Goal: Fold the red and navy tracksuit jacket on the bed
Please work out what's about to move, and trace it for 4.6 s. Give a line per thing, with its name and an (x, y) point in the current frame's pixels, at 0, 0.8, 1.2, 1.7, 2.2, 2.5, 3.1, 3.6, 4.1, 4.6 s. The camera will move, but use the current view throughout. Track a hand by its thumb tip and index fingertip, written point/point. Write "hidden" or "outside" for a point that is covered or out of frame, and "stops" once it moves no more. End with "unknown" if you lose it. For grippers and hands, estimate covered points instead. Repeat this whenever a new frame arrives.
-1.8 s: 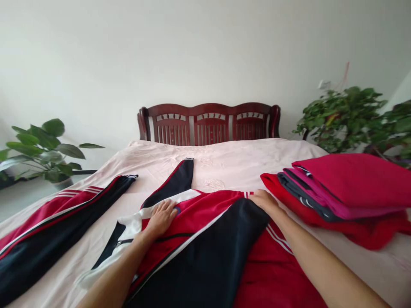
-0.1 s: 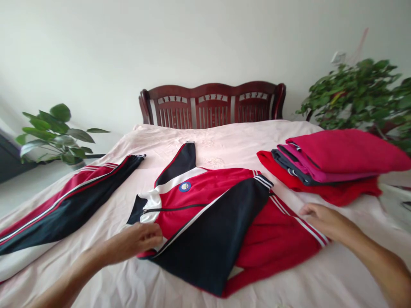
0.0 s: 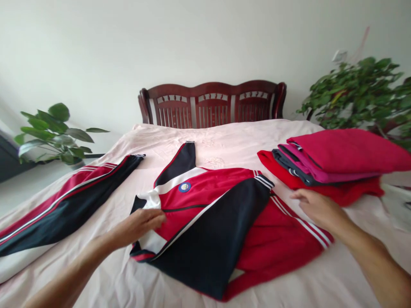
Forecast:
red and navy tracksuit jacket: (215, 218) (211, 215) (213, 210) (210, 205) (209, 207) (209, 207) (209, 207) (210, 211) stops
left hand: (166, 219)/(164, 229) (198, 171)/(198, 167) (198, 165)/(198, 166) (192, 179)/(190, 170) (173, 194)/(173, 186) (164, 209)/(161, 195) (163, 208)/(161, 196) (170, 226)/(171, 209) (164, 234)/(163, 231) (155, 260)/(160, 242)

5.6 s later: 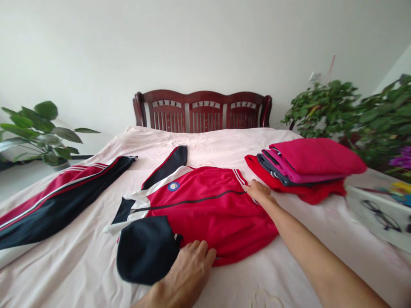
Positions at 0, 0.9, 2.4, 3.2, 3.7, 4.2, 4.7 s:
red and navy tracksuit jacket: (199, 210) (202, 216) (200, 207) (195, 200) stops
left hand: (207, 266)/(215, 263) (138, 232)/(141, 219) (145, 220)/(144, 225) (141, 209)/(140, 212) (144, 212)/(142, 213) (134, 214)/(136, 213) (135, 218)/(138, 217)
right hand: (244, 182)/(250, 183) (226, 200)/(222, 197) (254, 236)/(247, 226) (241, 197)/(241, 196) (232, 184)/(223, 180) (249, 184)/(239, 180) (272, 200)/(269, 200)

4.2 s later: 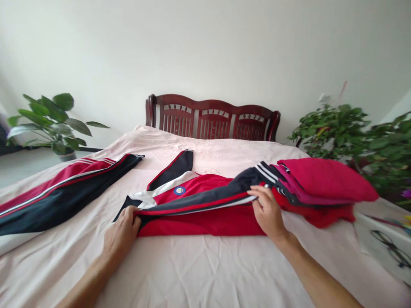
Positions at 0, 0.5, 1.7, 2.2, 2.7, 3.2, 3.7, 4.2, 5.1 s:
red and navy tracksuit jacket: (199, 207) (201, 209) (202, 212) stops
left hand: (138, 214)/(139, 213) (137, 220)/(141, 218) (126, 250)/(132, 245) (126, 250)/(131, 248) (176, 219)/(178, 209) (192, 223)/(192, 206) (189, 227)/(189, 209) (158, 237)/(156, 218) (133, 223)/(129, 224)
right hand: (257, 199)/(247, 193) (277, 218)/(273, 217) unknown

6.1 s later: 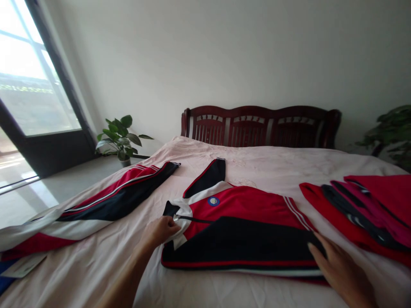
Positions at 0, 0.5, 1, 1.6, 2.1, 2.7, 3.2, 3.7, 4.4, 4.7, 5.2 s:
red and navy tracksuit jacket: (241, 231) (241, 232) (242, 230) (239, 232) (239, 233) (240, 232) (238, 231) (234, 229) (237, 225) (239, 222) (237, 225)
left hand: (178, 226)/(173, 231) (176, 223)/(173, 224) (172, 217)/(169, 220) (179, 205)/(179, 206) (191, 198)/(190, 200) (227, 185)/(226, 184) (227, 184)/(229, 181) (212, 182)/(212, 182) (211, 177)/(211, 177) (226, 192)/(234, 189) (198, 195)/(204, 196)
right hand: (311, 242)/(314, 233) (312, 243)/(314, 234) (312, 243)/(314, 234) (313, 243)/(314, 234) (313, 243)/(316, 232) (279, 195)/(284, 196) (277, 195)/(277, 191) (258, 199)/(260, 192) (269, 194)/(263, 193) (267, 188)/(258, 176) (247, 194)/(242, 193)

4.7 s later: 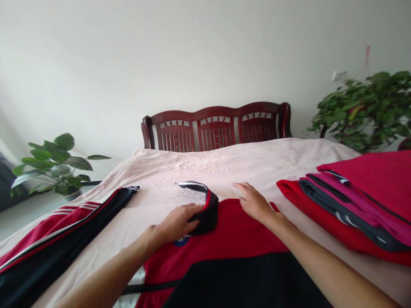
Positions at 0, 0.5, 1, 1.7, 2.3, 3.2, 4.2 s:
red and navy tracksuit jacket: (218, 261) (217, 263) (217, 265) (221, 265) (223, 271) (216, 283) (220, 279)
left hand: (195, 220)/(205, 213) (155, 235)/(166, 233) (147, 224)/(149, 221) (153, 229)/(156, 226) (143, 242)/(143, 237) (138, 252)/(156, 239) (155, 234)/(152, 245)
right hand: (244, 198)/(232, 184) (222, 213)/(217, 212) (198, 219)/(189, 217) (261, 206)/(252, 208) (283, 234)/(261, 229) (176, 233)/(177, 231) (274, 199)/(273, 200)

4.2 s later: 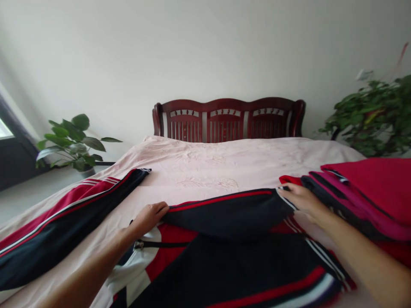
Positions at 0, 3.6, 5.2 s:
red and navy tracksuit jacket: (222, 248) (207, 264) (197, 264)
left hand: (169, 208)/(166, 217) (170, 213)/(168, 211) (151, 158)/(157, 153)
right hand: (276, 191)/(275, 192) (272, 222)/(271, 210) (229, 225)/(220, 224)

